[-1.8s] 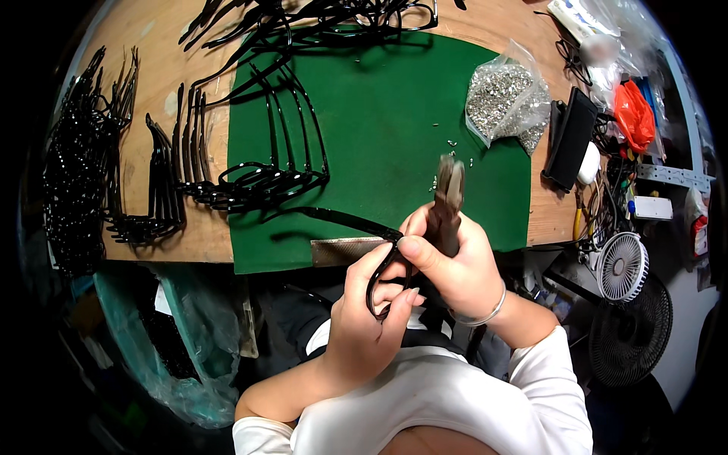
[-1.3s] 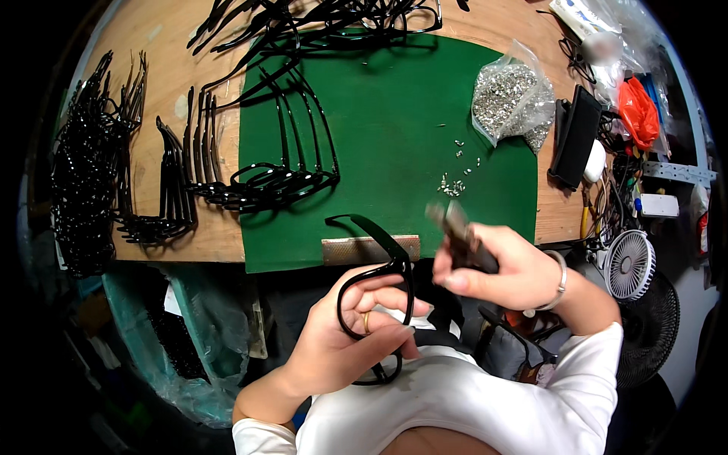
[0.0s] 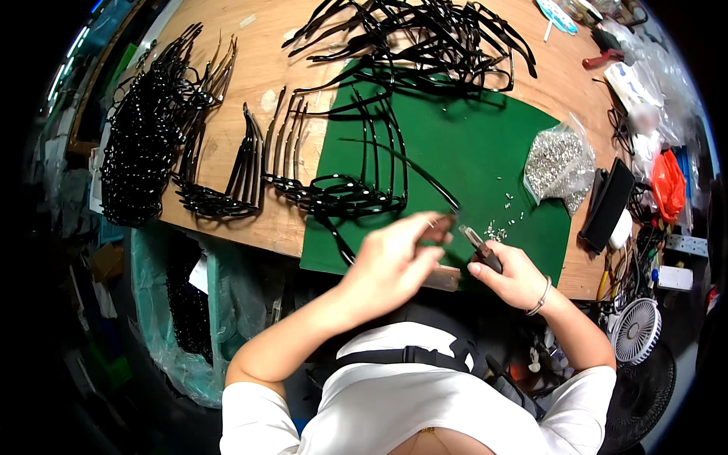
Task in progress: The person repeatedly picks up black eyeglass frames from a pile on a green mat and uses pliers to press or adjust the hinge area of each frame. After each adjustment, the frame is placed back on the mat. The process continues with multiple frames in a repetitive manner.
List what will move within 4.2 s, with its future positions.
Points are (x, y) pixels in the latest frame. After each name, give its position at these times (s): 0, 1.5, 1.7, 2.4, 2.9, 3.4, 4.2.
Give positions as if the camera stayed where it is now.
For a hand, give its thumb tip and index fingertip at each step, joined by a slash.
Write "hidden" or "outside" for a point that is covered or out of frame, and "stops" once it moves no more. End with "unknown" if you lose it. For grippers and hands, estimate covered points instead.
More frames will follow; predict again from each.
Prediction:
pliers with dark handles: (483, 250) (476, 267) (475, 265) (505, 269) (482, 234) (504, 275) (511, 256)
black eyeglass frame: hidden hidden (390, 33) (379, 64) (395, 218) (436, 211) (464, 208)
left hand: (433, 252)/(437, 216) (384, 41)/(352, 41) (395, 37)/(386, 53) (343, 72)/(372, 61) (423, 298)/(363, 221) (465, 294)/(425, 222) (479, 303)/(440, 210)
right hand: (473, 267)/(480, 262) (466, 281)/(472, 268) (468, 281)/(473, 268) (504, 284)/(512, 256) (484, 253)/(495, 239) (469, 287)/(474, 277) (481, 287)/(470, 265)

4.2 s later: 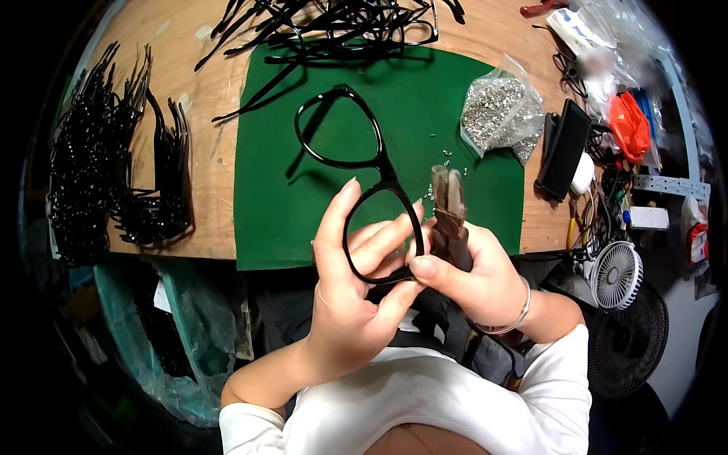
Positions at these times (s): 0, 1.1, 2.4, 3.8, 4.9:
pliers with dark handles: (449, 222) (439, 246) (430, 204) (433, 206) (430, 280)
black eyeglass frame: (381, 176) (378, 187) (384, 264) (380, 281) (367, 301)
left hand: (422, 281)/(350, 185) (397, 289)/(343, 193) (399, 287)/(383, 234) (401, 307)/(392, 240) (380, 329)/(392, 282)
right hand: (416, 265)/(403, 240) (432, 275)/(437, 261) (399, 225)/(398, 228) (404, 231)/(403, 240) (423, 309)/(425, 292)

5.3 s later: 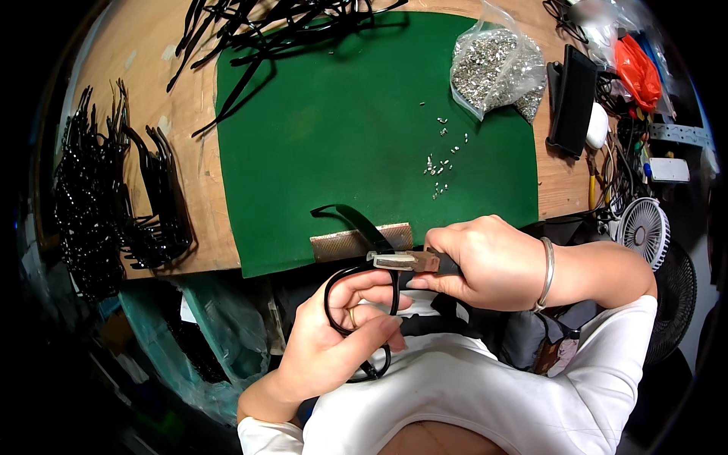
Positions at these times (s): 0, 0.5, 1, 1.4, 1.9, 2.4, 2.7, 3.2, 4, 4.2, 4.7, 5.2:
pliers with dark handles: (423, 262) (440, 189) (443, 216) (454, 214) (422, 188) (500, 219) (503, 191) (497, 205) (469, 273) (483, 237) (446, 191) (440, 197)
black eyeglass frame: (366, 305) (277, 177) (261, 200) stops
black eyeglass frame: hidden hidden (210, 26) (287, 195) (340, 188) (415, 157) (431, 148) (432, 147) (422, 165) (414, 163) (391, 266) (385, 277)
left hand: (387, 325)/(385, 272) (313, 226)/(311, 185) (215, 16)/(218, 26) (339, 260)/(264, 113) (383, 275)/(323, 197) (444, 266)/(388, 162) (460, 254)/(412, 152) (473, 274)/(394, 148) (443, 285)/(382, 166) (447, 290)/(380, 166) (406, 346)/(370, 247) (404, 302)/(399, 273)
right hand: (417, 286)/(442, 261) (427, 217)/(433, 210) (435, 232)/(435, 213) (465, 229)/(463, 193) (437, 204)/(441, 188) (466, 243)/(467, 238) (474, 233)/(475, 230) (468, 255)/(457, 247) (463, 304)/(469, 276) (471, 269)/(464, 229) (458, 213)/(456, 194) (456, 212)/(450, 194)

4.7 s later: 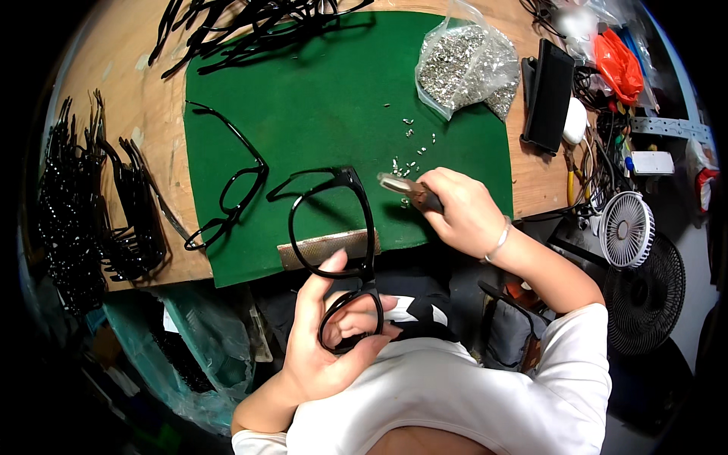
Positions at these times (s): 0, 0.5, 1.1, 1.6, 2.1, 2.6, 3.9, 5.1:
pliers with dark handles: (416, 193) (410, 200) (433, 205) (421, 201) (415, 276) (418, 221) (404, 206) (403, 189)
black eyeglass frame: (358, 273) (352, 284) (376, 265) (363, 295) (353, 318) (365, 313) (219, 206) (219, 206)
left hand: (378, 353)/(334, 255) (373, 310)/(366, 280) (401, 290)/(372, 236) (387, 323)/(371, 253) (369, 341)/(374, 289) (387, 339)/(389, 280) (241, 13)/(251, 27) (396, 318)/(273, 207)
right hand: (429, 215)/(426, 196) (427, 214)/(421, 196) (390, 234)/(396, 230) (406, 250)/(399, 242) (411, 306)/(422, 281) (414, 252)/(432, 231) (399, 226)/(409, 212) (420, 204)/(424, 190)

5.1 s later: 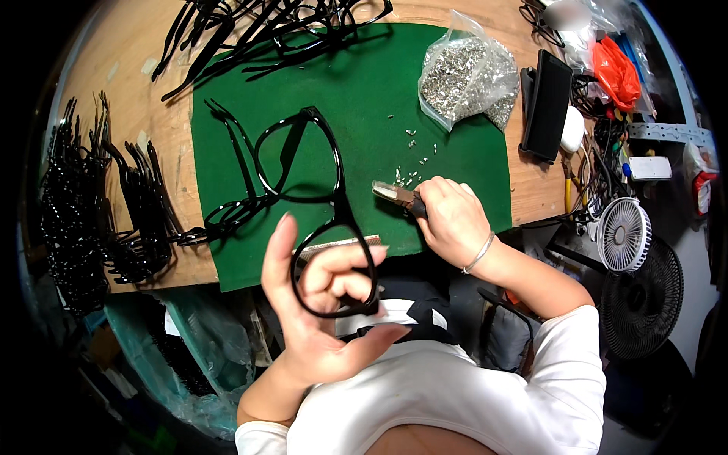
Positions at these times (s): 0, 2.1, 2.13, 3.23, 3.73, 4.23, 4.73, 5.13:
pliers with dark handles: (405, 198) (433, 205) (428, 202) (420, 197) (413, 201) (433, 279) (417, 269) (414, 214)
black eyeglass frame: (336, 210) (353, 240) (354, 250) (378, 280) (375, 284) (360, 312) (364, 309) (349, 302)
left hand: (398, 321)/(284, 215) (385, 333)/(328, 235) (384, 332)/(330, 247) (398, 303)/(384, 244) (395, 310)/(381, 250) (376, 336)/(383, 280) (382, 330)/(382, 275) (362, 318)/(359, 263)
right hand: (421, 213)/(425, 199) (428, 226)/(433, 211) (427, 223)/(431, 208) (394, 237)/(399, 242) (389, 240)/(391, 244) (425, 306)/(426, 294) (413, 299)/(433, 273) (408, 231)/(415, 205)

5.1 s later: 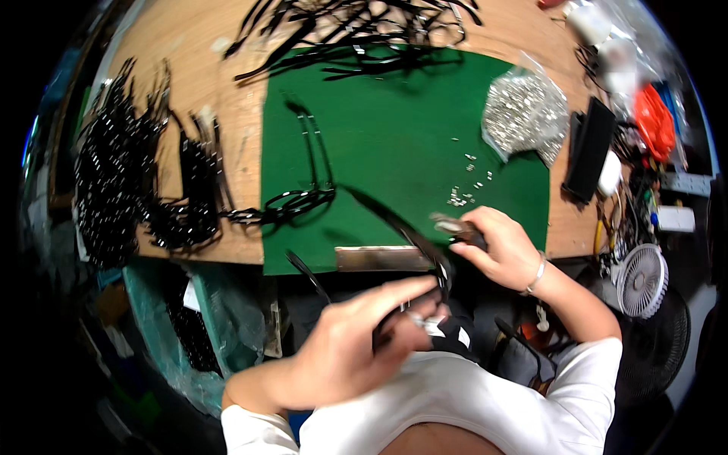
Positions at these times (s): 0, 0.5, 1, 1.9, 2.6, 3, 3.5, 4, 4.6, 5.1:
pliers with dark handles: (464, 231) (467, 221) (466, 223) (451, 242) (474, 241) (475, 255) (476, 263) (449, 305) (457, 251) (454, 222)
black eyeglass frame: (404, 298) (291, 187) (297, 197) stops
black eyeglass frame: hidden hidden outside (402, 275) (405, 212) (413, 209) (402, 213) (408, 215) (358, 305) (390, 294)
left hand: (410, 315)/(418, 265) (317, 214)/(304, 167) outside/(291, 5) (426, 368)/(374, 266) (448, 291)/(395, 220) (450, 300)/(397, 216) (433, 313)/(377, 215) (424, 313)/(383, 215) (390, 382)/(345, 292) (405, 308)/(403, 294)
right hand: (456, 245)/(466, 223) (456, 239)/(465, 220) (456, 239)/(463, 219) (460, 253)/(462, 239) (454, 276)/(451, 277) (445, 292)/(452, 288) (454, 307)/(448, 298) (445, 325)/(461, 308) (463, 262)/(469, 224) (456, 243)/(461, 228)

